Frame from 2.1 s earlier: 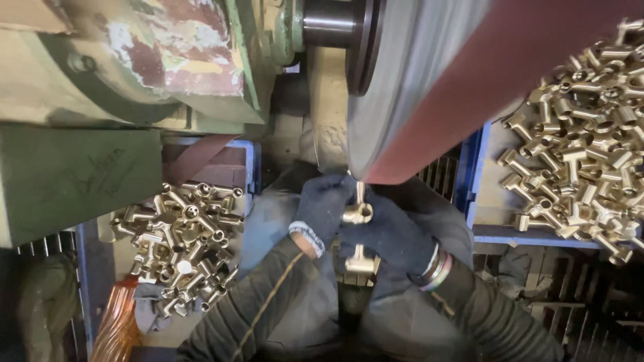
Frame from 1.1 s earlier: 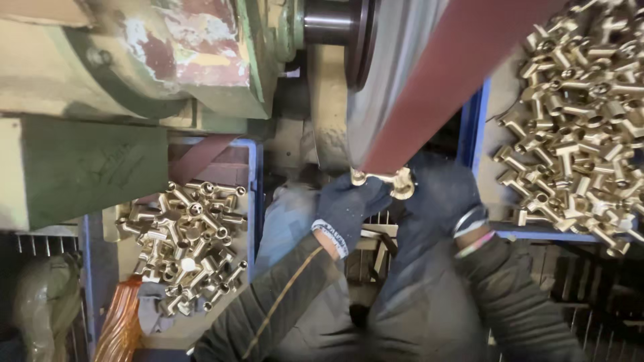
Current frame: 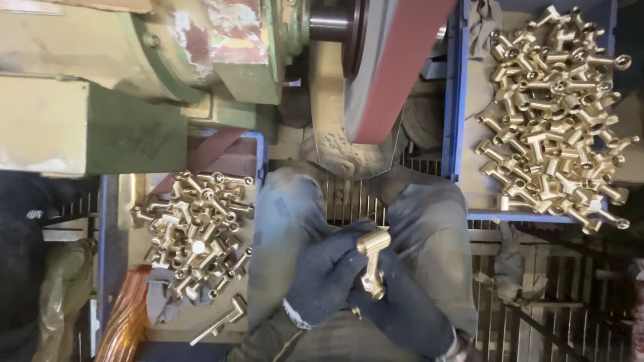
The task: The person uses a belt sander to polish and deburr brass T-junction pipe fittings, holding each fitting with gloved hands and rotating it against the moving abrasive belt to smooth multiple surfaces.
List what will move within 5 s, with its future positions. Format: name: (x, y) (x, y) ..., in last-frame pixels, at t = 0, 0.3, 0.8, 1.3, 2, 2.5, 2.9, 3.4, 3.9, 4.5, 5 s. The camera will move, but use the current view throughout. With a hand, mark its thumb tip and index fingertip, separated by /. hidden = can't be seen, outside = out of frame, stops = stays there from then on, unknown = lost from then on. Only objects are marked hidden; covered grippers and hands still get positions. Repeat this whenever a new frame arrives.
brass T-junction fitting: (373, 265) (375, 212) (364, 189) (366, 193) (360, 174) (373, 200) (392, 153) (368, 211) (361, 183) (365, 173) (359, 171)
left hand: (362, 253)/(377, 239) (366, 195)/(380, 183) (356, 164)/(361, 167) (357, 165)/(363, 161) (345, 152)/(355, 155) (372, 197)/(373, 188) (369, 152)/(375, 147) (372, 211)/(373, 198) (356, 159)/(363, 161) (352, 165)/(355, 155) (348, 156)/(356, 160)
right hand: (356, 298)/(357, 264) (359, 236)/(357, 209) (354, 202)/(347, 183) (353, 200)/(349, 166) (353, 185)/(340, 171) (378, 215)/(394, 181) (396, 152)/(387, 129) (381, 232)/(376, 190) (353, 190)/(345, 161) (344, 200)/(343, 179) (348, 167)/(345, 170)

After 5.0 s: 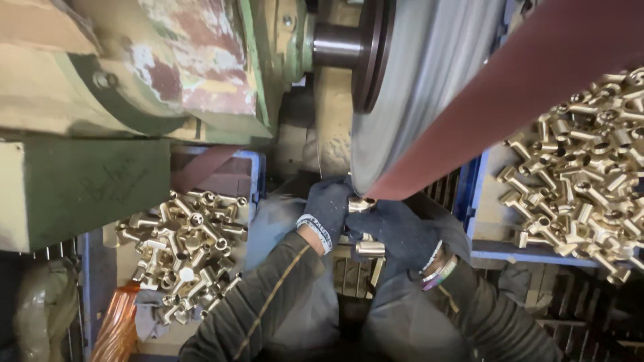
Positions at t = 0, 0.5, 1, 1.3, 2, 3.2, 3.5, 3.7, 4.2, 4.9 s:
brass T-junction fitting: (364, 216) (380, 268) (406, 199) (379, 260) (225, 289) hidden hidden hidden hidden hidden
brass T-junction fitting: hidden hidden hidden hidden hidden (373, 328) (363, 324) (381, 339) (371, 232) (370, 235)
left hand: (353, 193)/(362, 197) (379, 268)/(382, 252) (386, 197)/(387, 190) (360, 259)/(361, 237) (235, 282)/(223, 257) (331, 301)/(335, 277) (349, 307)/(362, 282) (369, 348)/(381, 321) (364, 209)/(364, 201) (358, 222)/(365, 207)
right hand: (351, 218)/(348, 217) (385, 290)/(406, 250) (406, 197)/(410, 177) (398, 271)/(396, 233) (504, 181)/(511, 163) outside/(405, 346) outside/(389, 326) (357, 358)/(356, 323) (346, 260)/(342, 226) (345, 259)/(344, 234)

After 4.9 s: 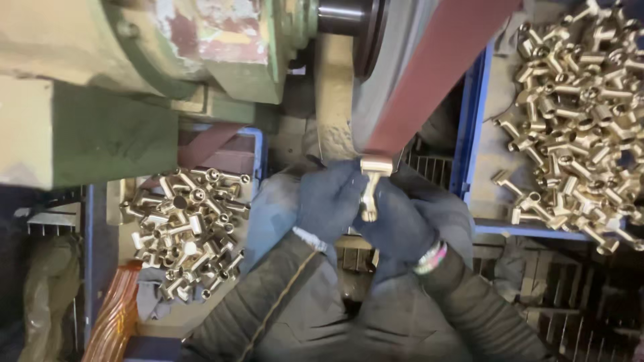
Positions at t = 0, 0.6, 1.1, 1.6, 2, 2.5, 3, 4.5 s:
brass T-junction fitting: (370, 195) (361, 185) (391, 240) (407, 164) (389, 250) (368, 200) (372, 200) (401, 168)
left hand: (360, 181)/(365, 169) (346, 168)/(352, 168) (385, 240)/(391, 223) (381, 159)/(384, 152) (390, 254)/(378, 224) (358, 173)/(363, 175) (361, 179)/(367, 171) (373, 166)/(381, 163)
right hand: (347, 220)/(346, 195) (348, 182)/(343, 185) (392, 261)/(412, 221) (402, 158)/(399, 141) (369, 273)/(372, 233) (356, 209)/(349, 183) (348, 223)/(350, 191) (408, 179)/(407, 157)

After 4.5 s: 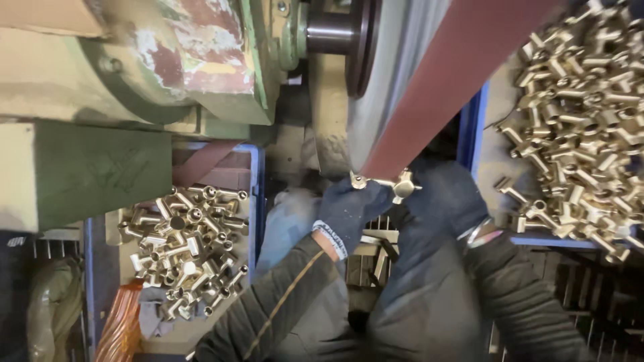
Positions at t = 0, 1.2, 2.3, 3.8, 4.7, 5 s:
brass T-junction fitting: (401, 187) (369, 224) (363, 211) (397, 185) (364, 200) (367, 224)
left hand: (372, 187)/(380, 182) (361, 213)/(366, 199) (353, 193)/(357, 182) (377, 179)/(382, 174) (354, 190)/(360, 189) (357, 191)/(369, 190)
right hand: (408, 197)/(407, 174) (354, 264)/(346, 225) (342, 235)/(336, 208) (390, 198)/(386, 162) (350, 231)/(344, 215) (352, 240)/(345, 201)

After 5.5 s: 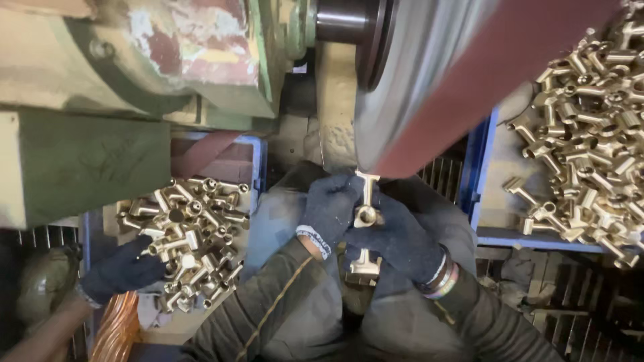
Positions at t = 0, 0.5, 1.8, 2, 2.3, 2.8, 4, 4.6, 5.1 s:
brass T-junction fitting: (367, 216) (381, 254) (155, 331) hidden hidden hidden hidden hidden hidden
left hand: (357, 184)/(364, 190) (371, 249)/(381, 231) (157, 327)/(148, 310) (179, 311)/(159, 288) outside outside outside outside outside
right hand: (351, 239)/(343, 211) (360, 286)/(364, 239) (327, 346)/(324, 306) (322, 349)/(320, 310) (314, 361)/(315, 326) outside outside outside (350, 361)/(346, 334)

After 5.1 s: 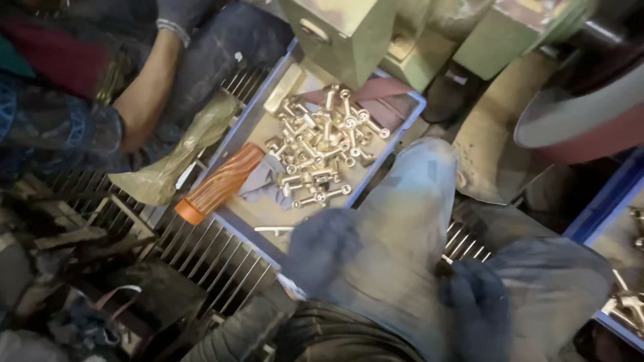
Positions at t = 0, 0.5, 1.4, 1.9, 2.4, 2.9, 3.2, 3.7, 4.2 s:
brass T-junction fitting: hidden hidden hidden hidden outside (489, 285) (537, 237) (525, 188) (519, 181)
grey cloth rag: (264, 181) (270, 171) hidden hidden hidden hidden (283, 203) stops
left hand: (341, 220)/(354, 221) (280, 182)/(269, 164) (316, 210)/(307, 201) (411, 171)/(405, 138) (441, 168)/(438, 144) (476, 265)/(493, 248) (537, 227)/(557, 212) (526, 175)/(524, 170) (504, 172)/(512, 177)
right hand: (455, 280)/(457, 262) (444, 252)/(439, 240) (492, 267)/(488, 250) outside outside (477, 307)/(503, 280) (488, 243)/(507, 227) (492, 199)/(504, 176) (525, 174)/(512, 167)

